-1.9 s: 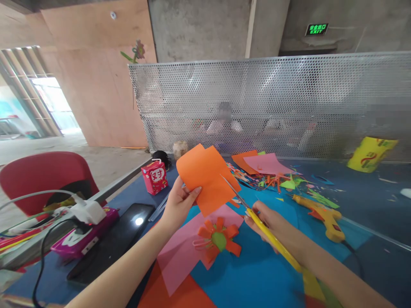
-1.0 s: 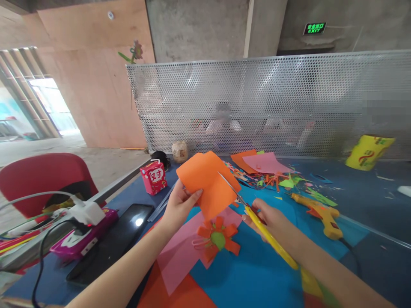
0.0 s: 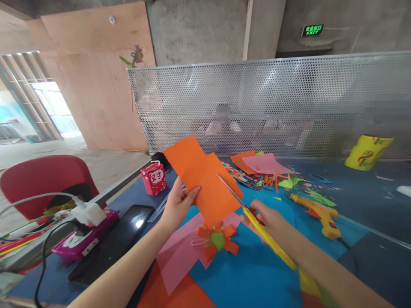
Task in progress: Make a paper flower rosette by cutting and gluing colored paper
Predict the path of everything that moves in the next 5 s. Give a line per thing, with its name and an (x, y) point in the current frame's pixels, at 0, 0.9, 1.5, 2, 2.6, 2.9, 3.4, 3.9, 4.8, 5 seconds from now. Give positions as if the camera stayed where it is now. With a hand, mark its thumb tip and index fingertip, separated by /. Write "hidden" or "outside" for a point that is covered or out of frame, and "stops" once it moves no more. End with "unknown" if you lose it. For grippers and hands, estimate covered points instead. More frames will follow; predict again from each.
orange paper sheet: (201, 180) (208, 187) (216, 191) (217, 194) (218, 193) (205, 177) (218, 208) (195, 184) (199, 194) (200, 195)
yellow-handled scissors: (250, 216) (252, 219) (253, 217) (252, 216) (252, 216) (252, 218) (262, 210) (258, 212) (249, 219) (249, 220)
orange paper strip: hidden hidden (239, 183) (241, 185) (239, 185) (210, 209) stops
left hand: (202, 187)/(194, 171) (209, 194)/(203, 179) (215, 200)/(208, 188) (218, 204)/(212, 194) (219, 207)/(215, 198) (199, 183)/(198, 178) (206, 193)/(208, 195) (188, 178)/(191, 180) (191, 183)/(194, 185) (191, 183)/(195, 186)
right hand: (239, 218)/(251, 218) (237, 215)/(249, 219) (238, 214)/(247, 217) (238, 213)/(243, 215) (238, 213)/(246, 216) (238, 217)/(251, 219) (244, 204)/(257, 198) (242, 210)/(251, 205) (239, 222)/(252, 219) (239, 223)/(253, 220)

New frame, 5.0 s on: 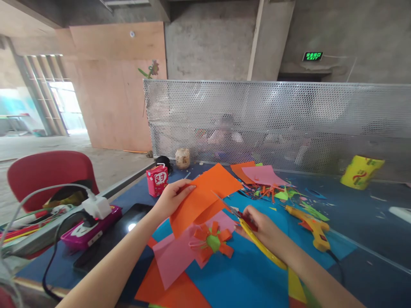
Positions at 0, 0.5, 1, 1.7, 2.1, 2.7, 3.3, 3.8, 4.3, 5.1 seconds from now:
orange paper sheet: (202, 195) (200, 193) (196, 184) (199, 192) (186, 201) (164, 219) stops
yellow-handled scissors: (244, 223) (244, 223) (250, 222) (249, 230) (249, 230) (249, 230) (246, 226) (261, 203) (260, 223) (255, 226)
orange paper strip: (209, 211) (209, 211) (209, 211) (241, 208) (245, 205) (226, 201) (212, 195) (202, 176) (227, 207) (224, 202)
left hand: (194, 186)/(197, 189) (193, 184)/(194, 188) (190, 179)/(191, 183) (193, 181)/(191, 185) (183, 190)/(183, 186) (228, 205)/(224, 212) (213, 196)/(216, 193) (200, 178)/(198, 179) (222, 200)/(215, 206) (227, 206)/(223, 212)
right hand: (235, 227)/(248, 225) (234, 226)/(247, 224) (252, 227)/(256, 219) (248, 203)/(251, 211) (253, 195)/(254, 202) (250, 212)/(245, 208) (270, 236)/(255, 224) (256, 208)/(257, 201) (239, 222)/(253, 218) (235, 226)/(246, 221)

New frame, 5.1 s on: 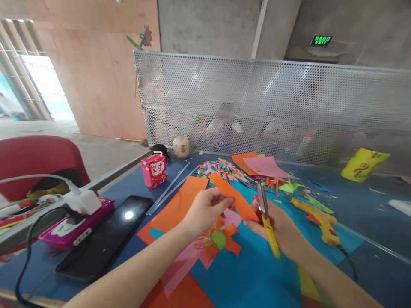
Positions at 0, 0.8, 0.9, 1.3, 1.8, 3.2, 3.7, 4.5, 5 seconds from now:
yellow-handled scissors: (267, 222) (261, 222) (260, 221) (260, 221) (260, 220) stops
orange paper strip: (234, 197) (206, 165) (209, 168) (210, 169) (210, 170) (213, 172) (209, 171) (214, 176) (216, 178)
left hand: (235, 201)/(231, 207) (213, 175)/(210, 176) (215, 177)/(212, 178) (217, 178)/(215, 180) (217, 179)/(214, 181) (218, 179)/(214, 181) (217, 178)/(214, 180) (220, 183)/(218, 187) (221, 185)/(218, 188)

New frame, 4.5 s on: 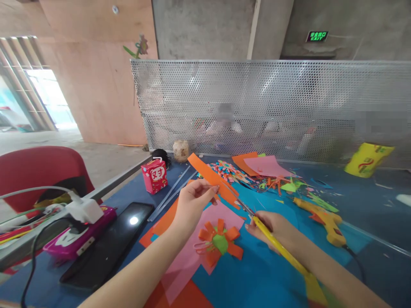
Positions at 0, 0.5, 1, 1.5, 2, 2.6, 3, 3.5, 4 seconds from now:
orange paper strip: (213, 180) (216, 181) (216, 183) (218, 186) (220, 187) (223, 191) (224, 193) (225, 195) (226, 197)
left hand: (219, 187)/(217, 191) (220, 189)/(217, 192) (224, 191)/(219, 195) (219, 185)/(217, 192) (220, 187)/(218, 195) (225, 191)/(219, 202) (228, 193)/(220, 204) (228, 195)/(221, 205) (221, 188)/(221, 200)

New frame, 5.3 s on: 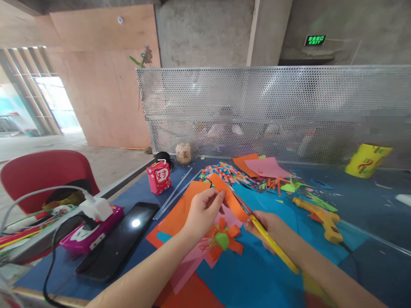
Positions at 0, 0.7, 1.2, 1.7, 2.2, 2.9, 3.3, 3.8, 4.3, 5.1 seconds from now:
yellow-handled scissors: (256, 222) (256, 222) (272, 203) (300, 185) (304, 183) (265, 209) (263, 212) (263, 212) (263, 212) (267, 206)
orange paper strip: (228, 197) (229, 198) (222, 193) (222, 194) (222, 196) (220, 190) (223, 194) (227, 191) (226, 192) (221, 200)
thin orange paper offcut: hidden hidden hidden (281, 184) (294, 206) stops
left hand: (225, 192)/(224, 206) (229, 195)/(227, 210) (221, 190)/(220, 200) (225, 197)/(220, 198) (222, 196)/(218, 197) (220, 191)/(222, 187) (224, 193)/(223, 186) (225, 195)/(226, 190) (226, 195)/(227, 190) (222, 195)/(220, 190)
right hand: (241, 222)/(250, 230) (240, 221)/(250, 230) (255, 194)/(260, 209) (293, 170)/(288, 192) (288, 174)/(289, 189) (255, 212)/(257, 199) (252, 215)/(254, 205) (252, 216)/(254, 206) (253, 215)/(256, 207) (265, 205)/(271, 201)

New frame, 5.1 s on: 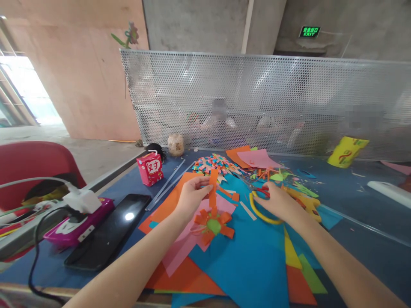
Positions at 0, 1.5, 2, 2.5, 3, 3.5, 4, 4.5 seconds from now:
yellow-handled scissors: (256, 194) (243, 191) stops
orange paper strip: (213, 189) (243, 199) (244, 227) (239, 215) (243, 209) (245, 213) (263, 210) (250, 202)
paper flower rosette: (213, 225) (212, 224) (235, 196) (234, 196) (229, 193) (230, 196) (239, 195) (236, 190)
left hand: (214, 185)/(212, 180) (212, 210)/(212, 205) (236, 219)/(240, 220) (232, 196)/(214, 173) (229, 209)/(220, 193) (217, 197)/(227, 196) (224, 198)/(236, 193) (223, 185)/(223, 186)
right hand: (254, 193)/(260, 189) (247, 187)/(247, 189) (236, 205)/(235, 198) (241, 196)/(238, 197) (243, 192)/(244, 190) (242, 194)/(242, 193) (246, 188)/(248, 188) (250, 184)/(249, 184)

